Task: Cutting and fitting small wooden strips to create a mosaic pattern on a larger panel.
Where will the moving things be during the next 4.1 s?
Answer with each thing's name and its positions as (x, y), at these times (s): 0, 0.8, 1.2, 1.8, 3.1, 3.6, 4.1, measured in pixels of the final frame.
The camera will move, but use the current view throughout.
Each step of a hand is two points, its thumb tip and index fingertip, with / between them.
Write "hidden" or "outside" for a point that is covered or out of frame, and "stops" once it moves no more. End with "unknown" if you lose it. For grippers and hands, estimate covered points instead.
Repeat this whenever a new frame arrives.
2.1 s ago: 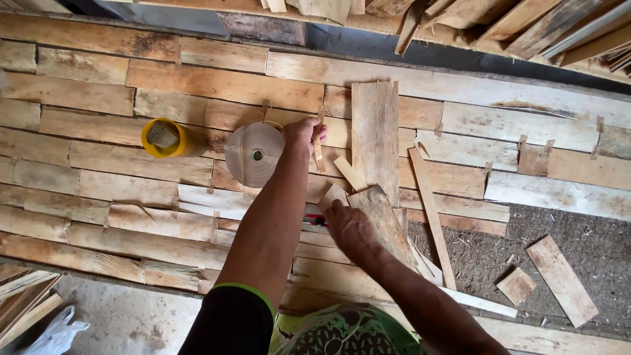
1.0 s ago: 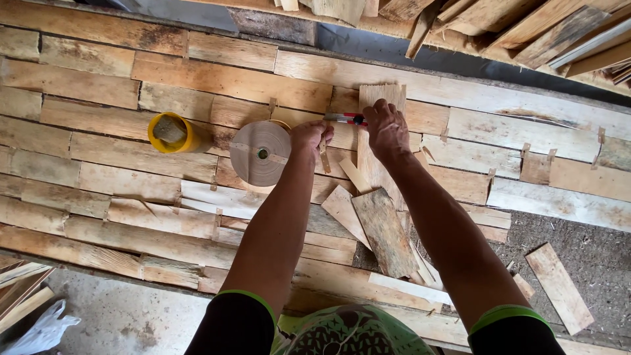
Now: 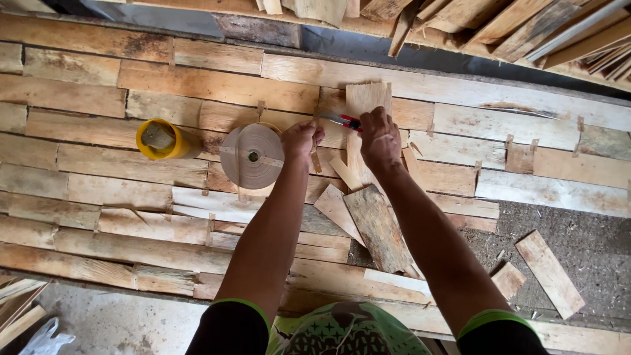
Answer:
red utility knife: (348, 122) (474, 249) (538, 260) (579, 278) (596, 280) stops
strip of brown paper tape: (314, 154) (334, 190) (446, 286) (570, 322) outside outside outside
left hand: (315, 122)/(317, 123) (335, 194)/(325, 183) (444, 288)/(440, 278) (570, 313)/(564, 304) outside outside outside
right hand: (358, 132)/(362, 125) (492, 274)/(497, 270) (566, 295)/(577, 291) (621, 311)/(629, 300) outside outside outside

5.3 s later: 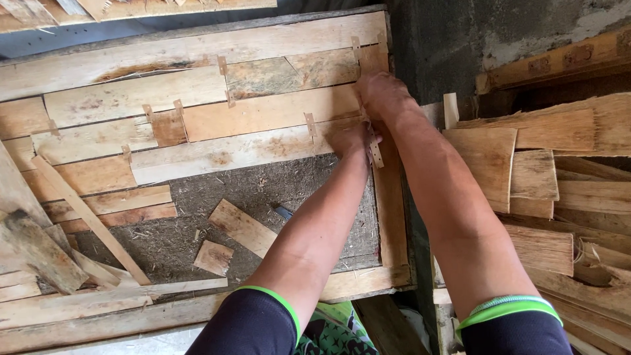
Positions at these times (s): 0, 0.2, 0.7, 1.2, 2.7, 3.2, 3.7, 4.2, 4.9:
red utility knife: (284, 212) (284, 212) (284, 212) (284, 212) (377, 245) (399, 159) (393, 137) (392, 145) (390, 156)
right hand: (372, 107)/(367, 102) (374, 106)/(376, 100) (368, 115)/(378, 89) (366, 122)/(373, 77) (378, 259)/(389, 250) (398, 176)/(411, 163) (403, 154)/(408, 137) (402, 162)/(406, 144) (396, 173)/(402, 157)

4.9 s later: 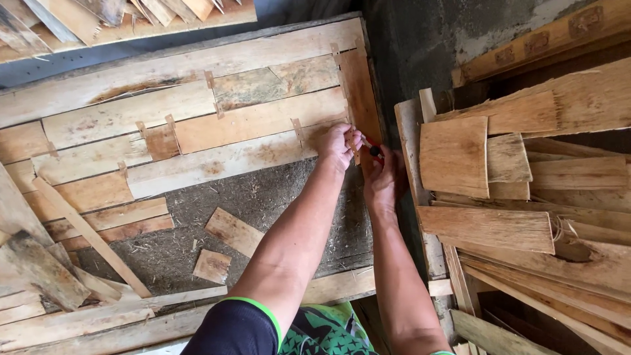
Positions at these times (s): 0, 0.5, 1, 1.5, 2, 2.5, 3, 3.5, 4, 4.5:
red utility knife: (372, 149) (324, 219) (319, 217) stops
strip of brown paper tape: (354, 146) (230, 185) (197, 261) (201, 265) (192, 272) (181, 286) (175, 285) (159, 288) (168, 283) (116, 305)
left hand: (348, 125)/(351, 127) (225, 178)/(228, 185) (193, 256)/(197, 257) (191, 261)/(196, 258) (182, 270)/(190, 269) (171, 286)/(176, 285) (167, 287)/(173, 285) (145, 290)/(153, 286) (168, 287)/(172, 285) (115, 310)/(120, 306)
right hand: (378, 164)/(382, 148) (328, 228)/(334, 209) (349, 75)/(347, 66) (354, 67)/(339, 62) (333, 77)/(335, 60) (338, 90)/(354, 69) (333, 105)/(366, 76) (339, 120)/(374, 91) (165, 286)/(158, 262) (120, 287)/(120, 270)

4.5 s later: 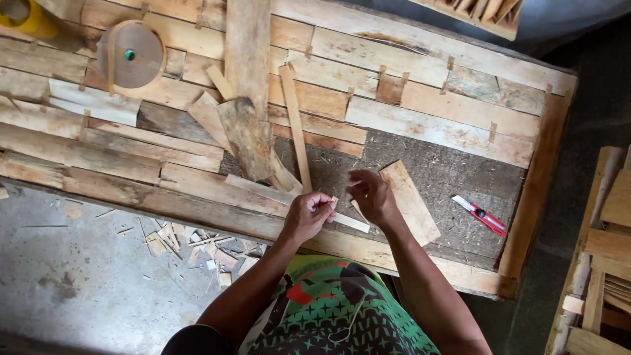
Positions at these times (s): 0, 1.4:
strip of brown paper tape: (333, 201) (233, 235)
long narrow tan wood strip: (297, 128) (288, 170)
left hand: (333, 205)/(334, 204) (234, 237)/(237, 234)
right hand: (350, 189)/(351, 175) (283, 158)/(288, 146)

